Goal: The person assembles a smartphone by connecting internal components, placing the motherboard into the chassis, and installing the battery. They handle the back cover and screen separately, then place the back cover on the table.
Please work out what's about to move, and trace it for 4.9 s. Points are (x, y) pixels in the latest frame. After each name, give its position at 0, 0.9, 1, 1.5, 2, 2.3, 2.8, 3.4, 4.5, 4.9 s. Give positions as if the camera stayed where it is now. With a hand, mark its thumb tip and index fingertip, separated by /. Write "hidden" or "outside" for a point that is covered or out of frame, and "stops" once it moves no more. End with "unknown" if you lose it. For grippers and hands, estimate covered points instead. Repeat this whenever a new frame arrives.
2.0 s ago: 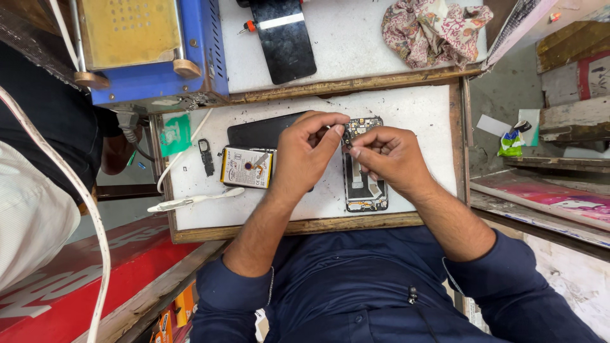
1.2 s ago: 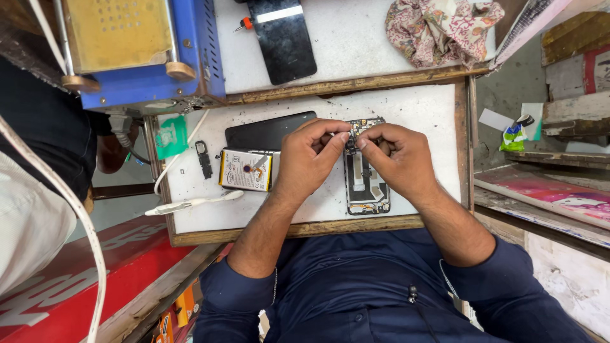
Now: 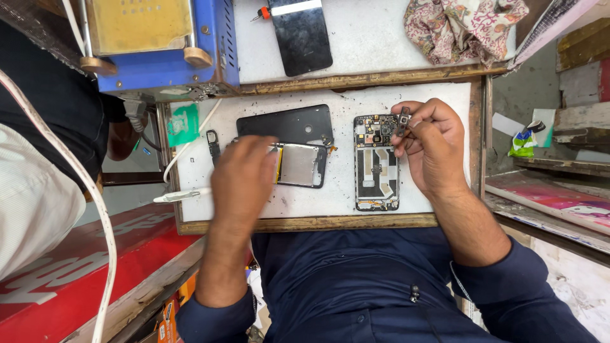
small black camera module: (403, 121) (421, 118) (417, 126) (408, 136) (400, 144) (400, 146) (399, 145) (409, 139) (404, 132) (404, 128)
small copper-backed camera module: (331, 149) (353, 143) (356, 143) (368, 140) (365, 141) (361, 139) (366, 139) stops
left hand: (277, 154)/(273, 138) (330, 155)/(335, 148) (337, 153)/(340, 148) (363, 140)/(362, 129) (362, 142)/(364, 132) (362, 141)/(361, 124) (367, 153)/(367, 122) (367, 148)/(363, 134) (358, 143)/(357, 136) (360, 142)/(358, 133)
right hand: (414, 123)/(416, 125) (436, 115)/(435, 125) (433, 111)/(431, 125) (381, 132)/(375, 130) (370, 148)/(372, 142) (368, 147)/(367, 138) (369, 145)/(369, 138) (382, 133)/(380, 134) (379, 129)/(382, 122) (375, 131)/(383, 126)

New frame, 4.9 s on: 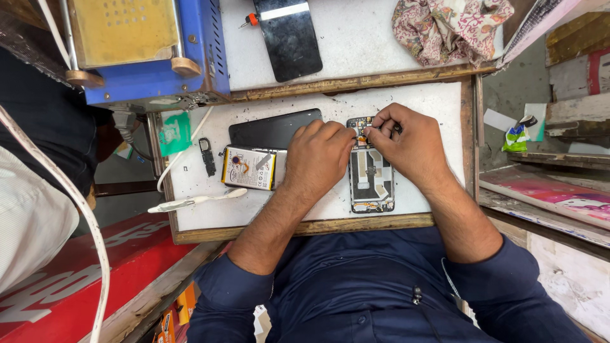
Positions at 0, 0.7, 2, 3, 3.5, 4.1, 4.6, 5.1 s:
small black camera module: (396, 129) (397, 128) hidden hidden hidden (395, 119) (362, 128) (349, 128)
left hand: (353, 144)/(352, 135) (355, 142)/(352, 135) (346, 142)/(353, 136) (354, 142)/(355, 135) (353, 142)/(355, 135) (343, 127)/(342, 118) (370, 147)/(358, 114) (351, 148)/(346, 114)
right hand: (369, 132)/(376, 127) (369, 131)/(376, 128) (368, 133)/(377, 130) (370, 134)/(378, 126) (373, 134)/(381, 130) (397, 89)/(377, 90) (416, 112)/(365, 81) (472, 72)/(448, 80)

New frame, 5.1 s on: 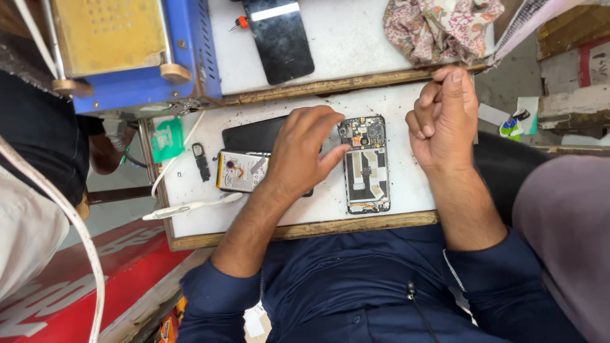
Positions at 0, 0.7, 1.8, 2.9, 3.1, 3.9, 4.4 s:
small grey metal strip: (257, 166) (257, 166) (257, 166) (257, 166) (258, 160) (186, 171) (187, 170)
left hand: (346, 148)/(339, 115) (347, 149)/(346, 124) (338, 148)/(352, 139) (252, 172)/(244, 153) (258, 168)/(253, 152) (180, 177)/(174, 168) (351, 214)/(350, 192)
right hand: (463, 70)/(440, 79) (427, 97)/(405, 110) (386, 107)/(380, 103) (419, 97)/(392, 115) (424, 93)/(397, 111) (403, 99)/(396, 89) (397, 127)/(379, 111)

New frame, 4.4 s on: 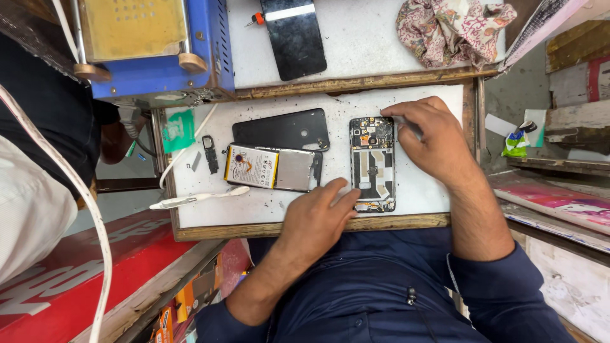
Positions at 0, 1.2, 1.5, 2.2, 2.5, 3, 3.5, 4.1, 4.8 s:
yellow-edged battery with black midframe: (274, 169) (274, 169) (276, 170) (271, 170) (261, 167) (258, 155) (245, 144) (244, 140) (230, 147)
left hand: (355, 213)/(355, 191) (287, 198)/(281, 152) (280, 194)/(284, 157) (274, 199)/(274, 151) (264, 195)/(262, 149) (256, 184)/(245, 140) (247, 175)/(234, 142) (253, 158)/(237, 130) (331, 54)/(288, 14)
right hand: (405, 129)/(388, 112) (416, 113)/(404, 110) (408, 118)/(396, 116) (396, 127)/(384, 125) (401, 127)/(389, 126) (401, 129)/(388, 127) (399, 128)/(387, 128) (420, 112)/(410, 110) (397, 113)/(399, 104)

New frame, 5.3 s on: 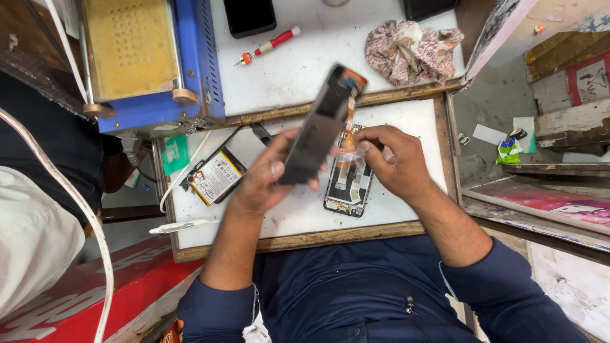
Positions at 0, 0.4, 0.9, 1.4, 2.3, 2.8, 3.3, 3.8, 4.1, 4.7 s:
open phone chassis with motherboard: (351, 173) (351, 173) (351, 173) (351, 173) (351, 173) (351, 173) (351, 173) (343, 183) (349, 180) (362, 146)
black phone screen with orange flex cable: (321, 127) (327, 140) (351, 131) (327, 162) (319, 150) (308, 160) (262, 163) (311, 167) (312, 165) (273, 155)
left hand: (281, 162)/(311, 122) (288, 172)/(327, 145) (317, 165)/(326, 168) (307, 157)/(321, 171) (340, 187)/(296, 135) (328, 199)/(282, 147) (275, 189)/(268, 123) (309, 179)/(316, 132) (302, 173)/(309, 126) (259, 168)/(291, 132)
right hand: (363, 145)/(359, 137) (390, 112)/(365, 114) (372, 119)/(360, 116) (347, 165)/(342, 158) (345, 151)/(334, 141) (363, 138)/(340, 157) (379, 123)/(360, 130) (366, 158)/(364, 133) (358, 186)/(365, 143) (370, 131)/(371, 100)

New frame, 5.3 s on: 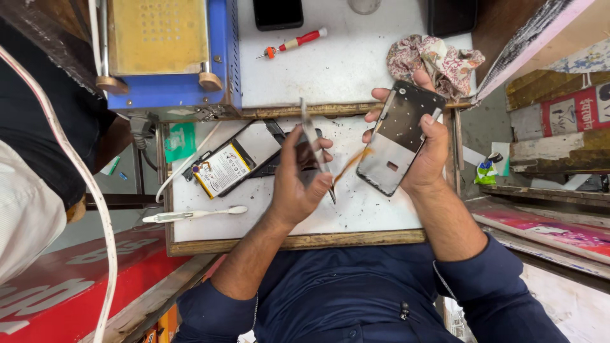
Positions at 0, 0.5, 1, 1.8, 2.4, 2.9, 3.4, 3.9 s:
open phone chassis with motherboard: (400, 138) (397, 142) (389, 146) (389, 169) (380, 147) (357, 171) stops
black phone screen with orange flex cable: (315, 152) (341, 158) (360, 145) (384, 166) (372, 144) hidden hidden hidden
yellow-edged battery with black midframe: (237, 160) (237, 160) (237, 160) (237, 160) (237, 160) (237, 160) (237, 160) (251, 162)
left hand: (333, 176)/(305, 123) (356, 191)/(331, 141) (367, 178)/(344, 133) (370, 233)/(369, 164) (359, 195)/(354, 160) (347, 191)/(340, 161) (273, 181)/(261, 154) (251, 189)/(243, 150)
right hand: (431, 117)/(419, 72) (450, 124)/(417, 93) (403, 150)/(390, 103) (435, 132)/(390, 104) (406, 134)/(382, 102) (379, 122)/(371, 113) (372, 129)/(364, 121) (369, 132)/(363, 122)

